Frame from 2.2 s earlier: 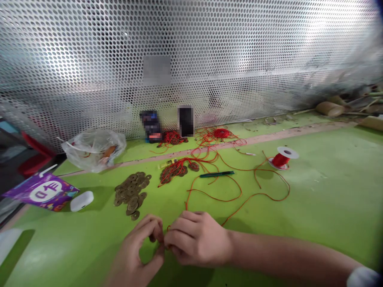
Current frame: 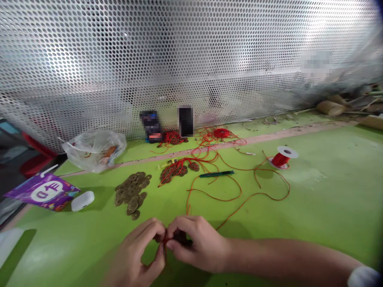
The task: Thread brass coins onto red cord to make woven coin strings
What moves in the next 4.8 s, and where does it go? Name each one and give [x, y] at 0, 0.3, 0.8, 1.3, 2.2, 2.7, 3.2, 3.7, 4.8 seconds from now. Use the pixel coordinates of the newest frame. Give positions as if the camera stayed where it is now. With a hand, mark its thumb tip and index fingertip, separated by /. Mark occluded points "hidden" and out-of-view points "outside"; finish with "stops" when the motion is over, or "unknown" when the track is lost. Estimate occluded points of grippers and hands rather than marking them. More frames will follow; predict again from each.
brass coin string with red cord: [167, 239] [170, 233] [170, 234] [171, 233] [177, 225] [183, 209] [188, 204] [181, 228] [177, 232]
left hand: [162, 241]/[165, 247] [163, 233]/[161, 247] [161, 234]/[164, 240] [162, 234]/[163, 243] [163, 238]/[162, 253] [155, 235]/[154, 246] [156, 238]/[153, 261] [166, 238]/[171, 233] [161, 239]/[163, 247]
right hand: [169, 248]/[169, 243] [169, 240]/[171, 237] [168, 244]/[169, 240] [169, 241]/[170, 238] [174, 228]/[176, 229] [177, 208]/[180, 213] [180, 202]/[183, 205] [171, 233]/[170, 231] [170, 239]/[170, 237]

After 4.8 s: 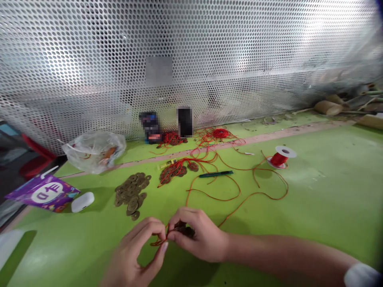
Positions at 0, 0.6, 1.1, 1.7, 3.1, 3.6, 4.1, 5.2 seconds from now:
brass coin string with red cord: [177, 231] [174, 232] [174, 234] [177, 233] [179, 231] [181, 230] [179, 231] [184, 213]
left hand: [160, 239]/[163, 246] [160, 237]/[163, 245] [160, 243]/[164, 251] [161, 241]/[170, 245] [163, 239]/[168, 241] [159, 236]/[171, 234] [157, 245]/[163, 256] [114, 217]/[125, 218]
right hand: [170, 238]/[169, 236] [169, 243]/[170, 242] [173, 246]/[170, 246] [172, 245]/[171, 243] [175, 239]/[173, 238] [174, 238]/[174, 237] [173, 244]/[173, 242] [177, 217]/[180, 216]

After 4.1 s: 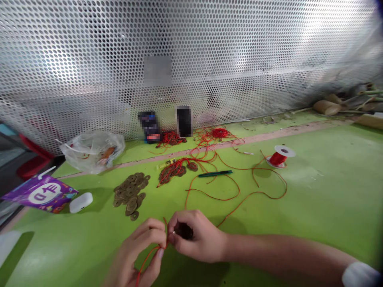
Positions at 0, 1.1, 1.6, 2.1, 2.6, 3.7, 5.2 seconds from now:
brass coin string with red cord: [178, 231] [183, 213] [180, 229] [176, 235] [174, 235] [176, 238] [176, 232]
left hand: [156, 246]/[162, 256] [113, 218]/[123, 219] [157, 232]/[160, 232] [157, 236]/[163, 240] [156, 237]/[160, 243] [156, 240]/[164, 245] [157, 240]/[164, 242]
right hand: [172, 245]/[172, 243] [177, 217]/[179, 216] [170, 236]/[170, 237] [166, 241]/[169, 242] [164, 243]/[166, 246] [171, 247]/[171, 244] [171, 239]/[173, 238]

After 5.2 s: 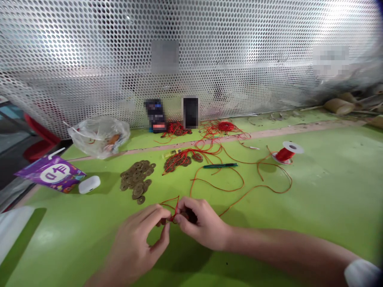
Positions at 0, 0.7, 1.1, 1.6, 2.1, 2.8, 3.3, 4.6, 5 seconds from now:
brass coin string with red cord: [182, 215] [185, 213] [182, 215] [181, 215] [183, 215] [187, 204] [184, 208] [185, 216] [185, 215]
left hand: [163, 221]/[170, 223] [167, 218]/[166, 226] [167, 218]/[171, 216] [166, 218]/[170, 223] [166, 219]/[169, 224] [156, 213]/[158, 227] [149, 201]/[139, 221] [167, 220]/[173, 225] [167, 221]/[171, 227]
right hand: [177, 222]/[179, 221] [178, 218]/[180, 218] [177, 223]/[180, 223] [177, 221]/[180, 220] [178, 222]/[181, 220] [181, 209]/[183, 209] [179, 212]/[178, 211] [178, 223]/[174, 221] [179, 223]/[173, 224]

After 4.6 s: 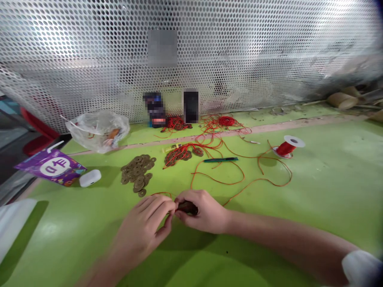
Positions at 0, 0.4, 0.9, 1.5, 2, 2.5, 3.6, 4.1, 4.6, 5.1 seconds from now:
left hand: [168, 211]/[174, 216] [167, 213]/[171, 218] [169, 211]/[175, 210] [167, 206]/[173, 203] [169, 207]/[173, 203] [169, 208]/[172, 212] [166, 212]/[163, 223] [157, 207]/[160, 212] [137, 192]/[155, 183] [169, 207]/[179, 205]
right hand: [179, 214]/[174, 213] [180, 215]/[174, 215] [179, 210]/[174, 209] stops

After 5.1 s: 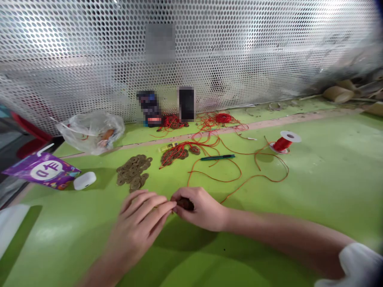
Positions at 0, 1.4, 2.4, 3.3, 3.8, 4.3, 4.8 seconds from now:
brass coin string with red cord: [184, 204] [179, 213] [181, 211] [179, 213] [180, 225] [172, 218] [169, 208]
left hand: [165, 208]/[175, 205] [163, 212]/[170, 214] [165, 214]/[172, 217] [165, 214]/[170, 221] [164, 222]/[168, 231] [161, 207]/[162, 213] [164, 199]/[161, 204]
right hand: [175, 209]/[172, 208] [177, 219]/[176, 218] [180, 224]/[177, 221] [172, 206]/[175, 207] [184, 192]/[181, 184] [199, 161]/[197, 148] [169, 221]/[172, 206]

